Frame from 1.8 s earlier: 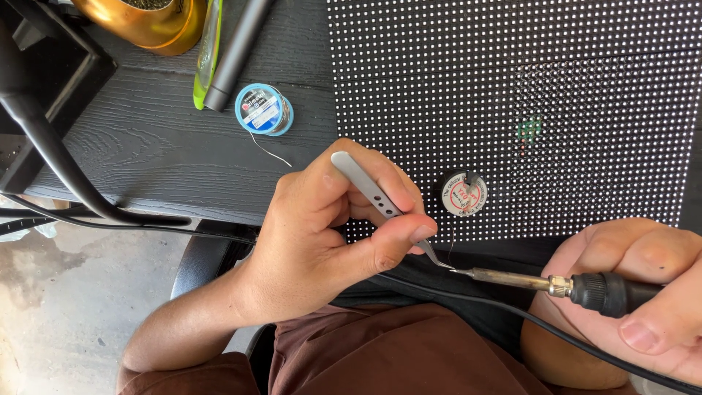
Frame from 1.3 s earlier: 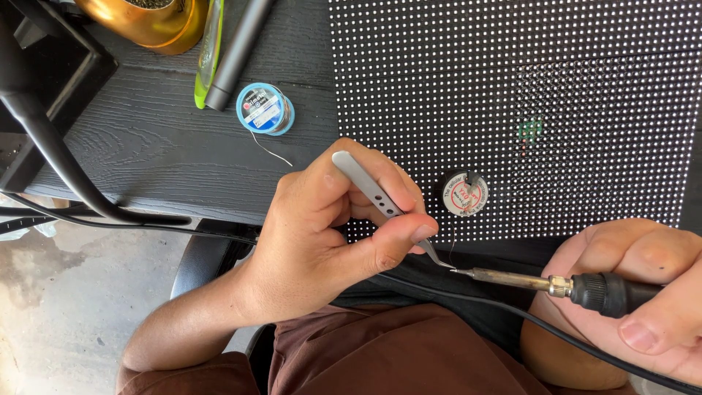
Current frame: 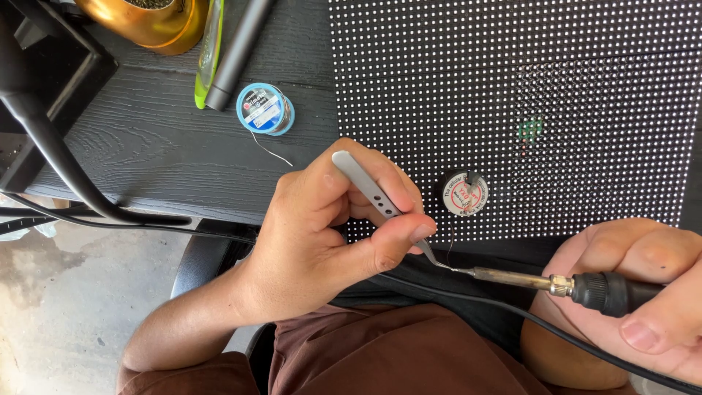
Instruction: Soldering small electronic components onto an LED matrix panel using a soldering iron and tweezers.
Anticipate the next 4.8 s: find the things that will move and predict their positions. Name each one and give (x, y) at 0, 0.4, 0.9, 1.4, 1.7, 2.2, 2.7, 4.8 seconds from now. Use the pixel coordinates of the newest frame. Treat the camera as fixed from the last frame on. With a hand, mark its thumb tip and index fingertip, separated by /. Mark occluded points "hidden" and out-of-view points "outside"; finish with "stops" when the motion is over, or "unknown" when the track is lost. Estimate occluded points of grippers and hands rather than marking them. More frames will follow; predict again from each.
curved metal tweezers: (384, 205) (384, 206) (385, 207) (382, 209) (350, 236) outside hidden hidden
soldering iron: (593, 291) (594, 290) (595, 290) (594, 292) (579, 312) outside outside hidden
left hand: (424, 227)/(401, 204) (424, 228)/(401, 205) (427, 228)/(403, 205) (423, 229)/(400, 209) (390, 266)/(367, 235) outside unknown
right hand: (609, 299)/(663, 287) (601, 299)/(658, 286) (573, 295)/(647, 286) (609, 298)/(660, 296) (677, 352)/(664, 369) outside unknown

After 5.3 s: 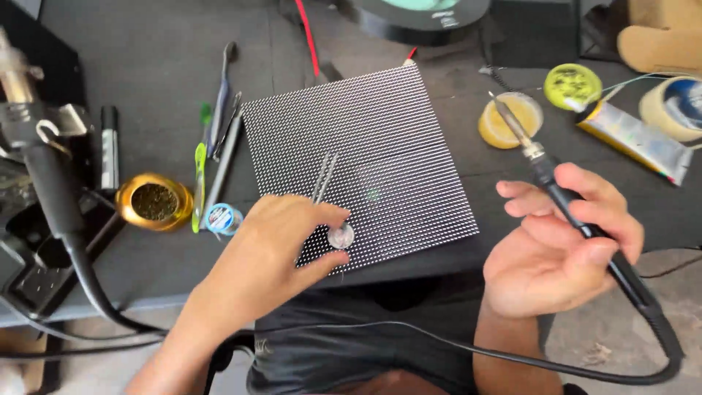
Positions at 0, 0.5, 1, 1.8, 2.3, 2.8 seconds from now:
curved metal tweezers: (324, 184) (328, 96) (295, 71) (321, 135) (313, 136) (317, 139)
soldering iron: (554, 189) (485, 176) (482, 194) (480, 210) (484, 224) (507, 257)
small wire spool with white and red label: (340, 235) (353, 165) (358, 176) stops
left hand: (346, 259)/(340, 222) (359, 167)/(344, 139) (305, 103)/(317, 85) (340, 146)/(338, 134) (332, 137)/(322, 133) (337, 140)/(327, 135)
right hand: (605, 244)/(557, 214) (551, 239)/(520, 203) (504, 225)/(492, 230) (478, 235)/(476, 229) (485, 229)/(468, 231) (521, 259)/(537, 255)

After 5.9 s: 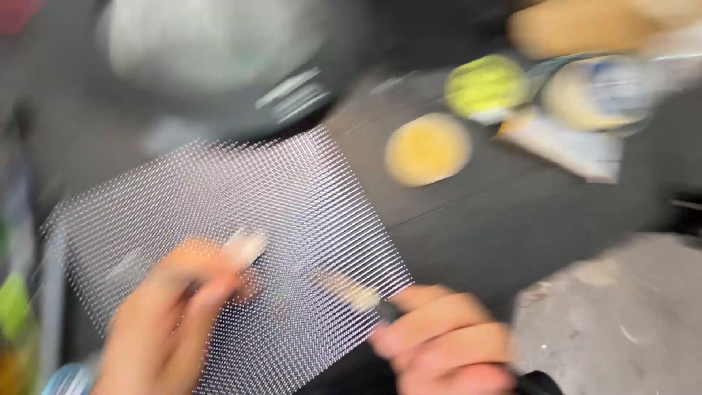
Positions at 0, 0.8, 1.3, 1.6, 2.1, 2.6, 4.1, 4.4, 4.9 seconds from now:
curved metal tweezers: (203, 280) (167, 304) (173, 307) (172, 308) (164, 303) (170, 298) (179, 296) stops
soldering iron: (389, 314) (377, 327) (412, 338) (378, 336) (434, 343) stops
left hand: (229, 277)/(241, 282) (186, 306)/(191, 295) (195, 302)/(189, 297) (192, 305)/(189, 297) (185, 305)/(186, 297) (190, 301)/(191, 292) (196, 299)/(195, 293) stops
right hand: (499, 381)/(432, 361) (378, 344)/(388, 360) (408, 291)/(401, 337) (366, 328)/(374, 365) (443, 370)/(412, 355) (434, 353)/(418, 365) (433, 360)/(417, 366) (433, 357)/(417, 361) (432, 355)/(417, 360)

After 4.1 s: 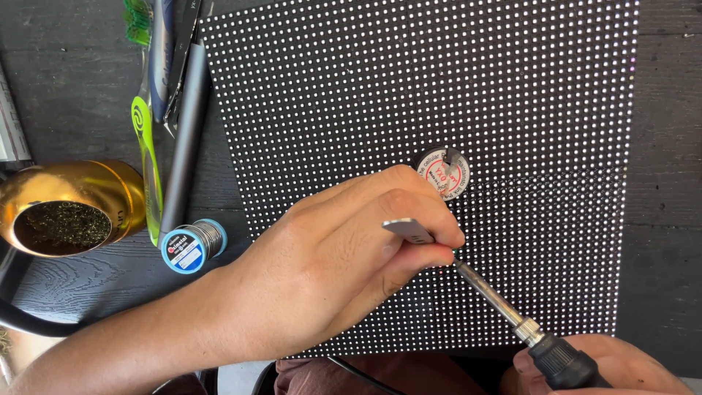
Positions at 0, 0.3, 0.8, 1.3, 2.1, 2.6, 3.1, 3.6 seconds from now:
right hand: (550, 375)/(517, 361) (549, 370)/(518, 355) (550, 367)/(518, 354) (530, 354)/(503, 343) (543, 365)/(516, 359) (547, 377)/(524, 367) (547, 383)/(525, 369) (554, 371)/(534, 362)

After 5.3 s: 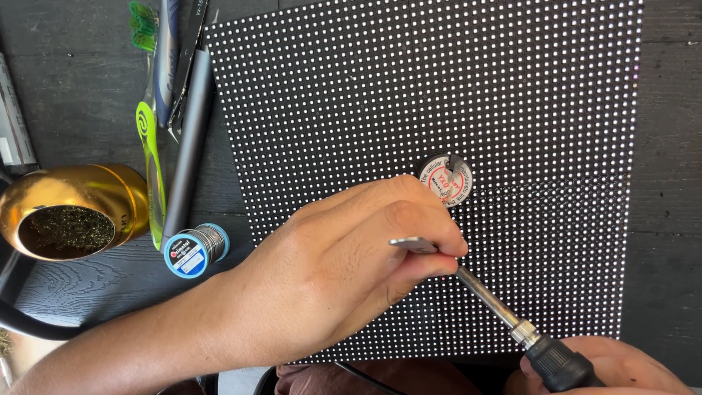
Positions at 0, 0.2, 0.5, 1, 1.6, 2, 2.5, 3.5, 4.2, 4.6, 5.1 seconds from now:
right hand: (547, 370)/(519, 374) (544, 379)/(525, 367) (571, 351)/(533, 351) (548, 365)/(525, 366) (544, 387)/(524, 370) (553, 393)/(524, 363) (542, 357)/(531, 357) unknown

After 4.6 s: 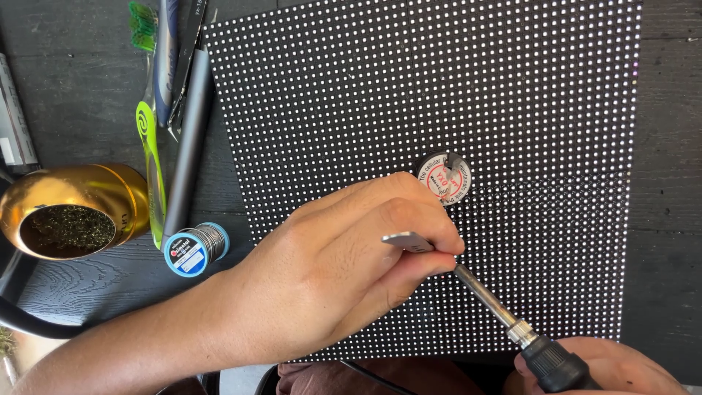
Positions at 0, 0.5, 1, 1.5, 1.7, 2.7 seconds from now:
curved metal tweezers: (411, 242) (412, 248) (413, 246) (412, 248) (411, 249) (401, 252)
soldering iron: (551, 362) (550, 362) (550, 361) (552, 363) (553, 364) (568, 372)
left hand: (446, 260)/(443, 250) (445, 263)/(448, 251) (446, 259)/(445, 248) (446, 266)/(447, 248) (444, 270)/(444, 250) (434, 269)/(437, 256)
right hand: (538, 373)/(522, 365) (542, 379)/(520, 362) (551, 382)/(525, 358) (535, 376)/(520, 366) (528, 380)/(519, 374) (538, 367)/(528, 364)

